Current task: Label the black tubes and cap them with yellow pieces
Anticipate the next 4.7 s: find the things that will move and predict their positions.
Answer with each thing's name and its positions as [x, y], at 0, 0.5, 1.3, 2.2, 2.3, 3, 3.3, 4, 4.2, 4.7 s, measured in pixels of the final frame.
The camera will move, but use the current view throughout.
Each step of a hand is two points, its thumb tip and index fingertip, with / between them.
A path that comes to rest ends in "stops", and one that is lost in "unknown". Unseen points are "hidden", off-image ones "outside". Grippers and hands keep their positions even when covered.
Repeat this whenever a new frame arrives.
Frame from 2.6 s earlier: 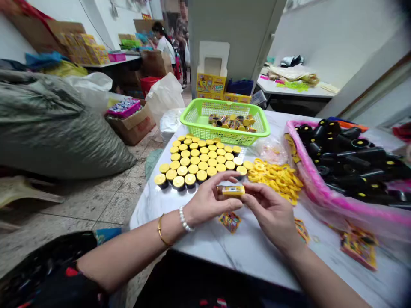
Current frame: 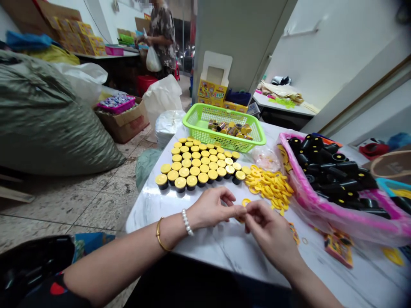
black tube with yellow cap: [239, 177] [239, 177] [239, 177] [239, 177] [239, 177] [244, 187] [246, 187] [245, 185] [245, 189] [245, 196]
yellow printed label sleeve: [241, 218] [242, 198] [240, 196] [234, 197] [236, 196] [232, 184] [233, 184] [233, 185] [233, 186] [233, 190]
left hand: [249, 211]/[237, 204] [239, 199]/[233, 199] [233, 186]/[229, 198] [236, 192]/[233, 197] [235, 191]/[233, 196] [227, 182]/[229, 185] [230, 182]/[229, 186] [230, 186]/[230, 187] [227, 183]/[228, 185] [230, 183]/[226, 187]
right hand: [241, 212]/[244, 215] [242, 197]/[242, 202] [243, 191]/[242, 200] [246, 188]/[241, 191] [244, 181]/[245, 173] [254, 184]/[247, 179] [252, 184]/[251, 183] [252, 186]/[255, 187] [248, 191]/[255, 190] [249, 204]/[254, 195]

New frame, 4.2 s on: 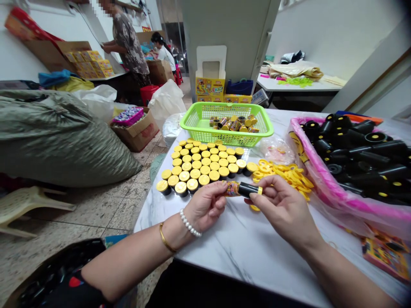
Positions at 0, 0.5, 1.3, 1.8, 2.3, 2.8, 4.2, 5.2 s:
black tube with yellow cap: [249, 190] [250, 198] [248, 203] [241, 201] [241, 201] [240, 197] hidden hidden
yellow printed label sleeve: [232, 188] [233, 193] [236, 201] [236, 199] [235, 199] [237, 196] hidden hidden
left hand: [228, 185]/[229, 187] [231, 185]/[226, 189] [247, 200]/[244, 189] [250, 208]/[246, 194] [250, 203]/[244, 198] [249, 210]/[245, 191] [217, 228]/[215, 224] [224, 235]/[221, 225]
right hand: [250, 193]/[259, 191] [252, 208]/[257, 197] [257, 213]/[255, 200] [250, 203]/[245, 193] [251, 193]/[250, 196] [250, 203]/[249, 193] [242, 125]/[243, 116] [305, 233]/[310, 224]

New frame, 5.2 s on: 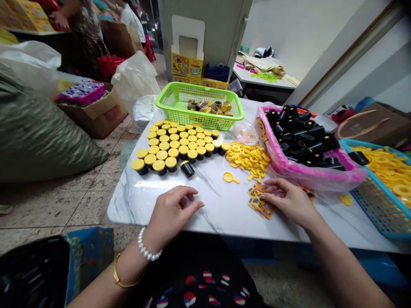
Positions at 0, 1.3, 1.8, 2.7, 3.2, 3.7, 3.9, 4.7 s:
black tube with yellow cap: [187, 169] [187, 169] [187, 169] [187, 169] [187, 169] [187, 169] [188, 172] [204, 201]
yellow printed label sleeve: [258, 193] [230, 215] [190, 212] [182, 208] [182, 205] [172, 212] [165, 217] [167, 214]
left hand: [200, 202]/[198, 196] [204, 215]/[193, 190] [186, 219]/[182, 216] [180, 206]/[180, 208] [171, 215]/[171, 213] [168, 221]/[167, 218] [162, 217]/[161, 221] [165, 208]/[162, 217]
right hand: [261, 195]/[265, 189] [234, 217]/[234, 197] [192, 215]/[200, 195] [195, 203]/[196, 198] [179, 211]/[182, 217] [174, 218]/[176, 226] [179, 184]/[190, 190] [194, 204]/[201, 192]

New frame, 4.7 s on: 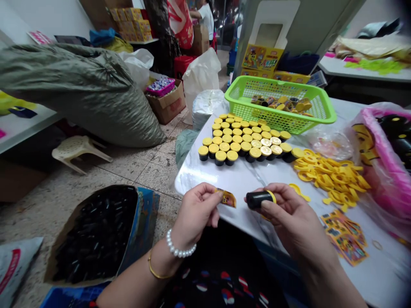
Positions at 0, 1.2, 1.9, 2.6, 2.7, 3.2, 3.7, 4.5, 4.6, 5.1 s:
black tube with yellow cap: [259, 200] [258, 207] [258, 201] [263, 209] [263, 207] [263, 202] [264, 204] [291, 160] [307, 120] hidden
yellow printed label sleeve: [227, 198] [239, 197] [239, 196] [249, 204] [253, 202] [261, 199] [264, 203] [291, 158] [308, 117] hidden
left hand: [227, 192]/[221, 200] [239, 192]/[239, 194] [236, 192]/[237, 197] [262, 220]/[262, 199] [264, 221]/[267, 198] [271, 210]/[268, 193] [276, 212]/[271, 199] [277, 212]/[264, 192] [274, 212]/[264, 196] [272, 206]/[269, 203]
right hand: [260, 200]/[265, 190] [257, 205]/[262, 196] [257, 200]/[272, 194] [275, 224]/[278, 206] [278, 226]/[279, 211] [277, 218]/[278, 202] [280, 213]/[275, 194] [298, 159]/[296, 154] [314, 117]/[311, 116] [330, 213]/[329, 209]

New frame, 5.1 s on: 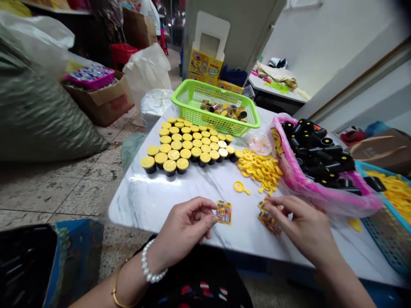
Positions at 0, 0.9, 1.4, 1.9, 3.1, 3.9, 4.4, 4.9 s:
yellow printed label sleeve: [223, 212] [228, 220] [214, 226] [210, 224] [211, 226] [206, 232] [203, 234] [180, 228]
left hand: [223, 216]/[222, 212] [220, 232]/[221, 221] [208, 226]/[201, 223] [197, 222]/[199, 222] [206, 226]/[206, 222] [204, 231]/[204, 228] [205, 233]/[202, 230] [188, 224]/[183, 225]
right hand: [265, 206]/[265, 201] [232, 215]/[229, 217] [215, 221]/[215, 221] [211, 218]/[209, 220] [209, 223]/[208, 224] [208, 226]/[207, 226] [206, 236]/[205, 240] [189, 222]/[191, 229]

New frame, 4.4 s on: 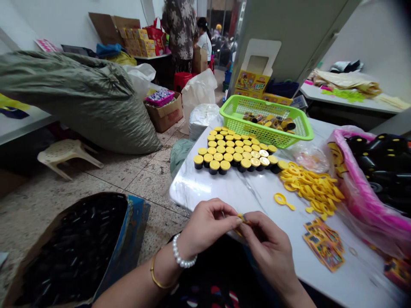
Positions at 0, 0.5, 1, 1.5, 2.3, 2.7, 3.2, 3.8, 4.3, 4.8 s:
black tube with yellow cap: [225, 167] [225, 167] [224, 169] [262, 199] [247, 201] [248, 199] [245, 197] [242, 194] [244, 198] hidden
yellow printed label sleeve: [241, 218] [227, 205] [215, 201] [230, 197] [231, 198] [235, 197] [240, 194] [241, 193] [243, 197] hidden
left hand: [242, 221]/[239, 220] [228, 207]/[223, 208] [212, 196]/[212, 203] [227, 194]/[227, 198] [230, 195]/[230, 200] [246, 213]/[246, 191] [251, 202]/[248, 189] [251, 206]/[251, 191] [249, 210]/[246, 190] [248, 207]/[249, 199]
right hand: [241, 225]/[240, 229] [229, 207]/[229, 215] [226, 171]/[230, 169] [266, 195]/[258, 187] [247, 205]/[253, 196] [256, 208]/[254, 195] [255, 207]/[254, 194] [250, 202]/[247, 200] [253, 188]/[254, 189] [292, 174]/[292, 179]

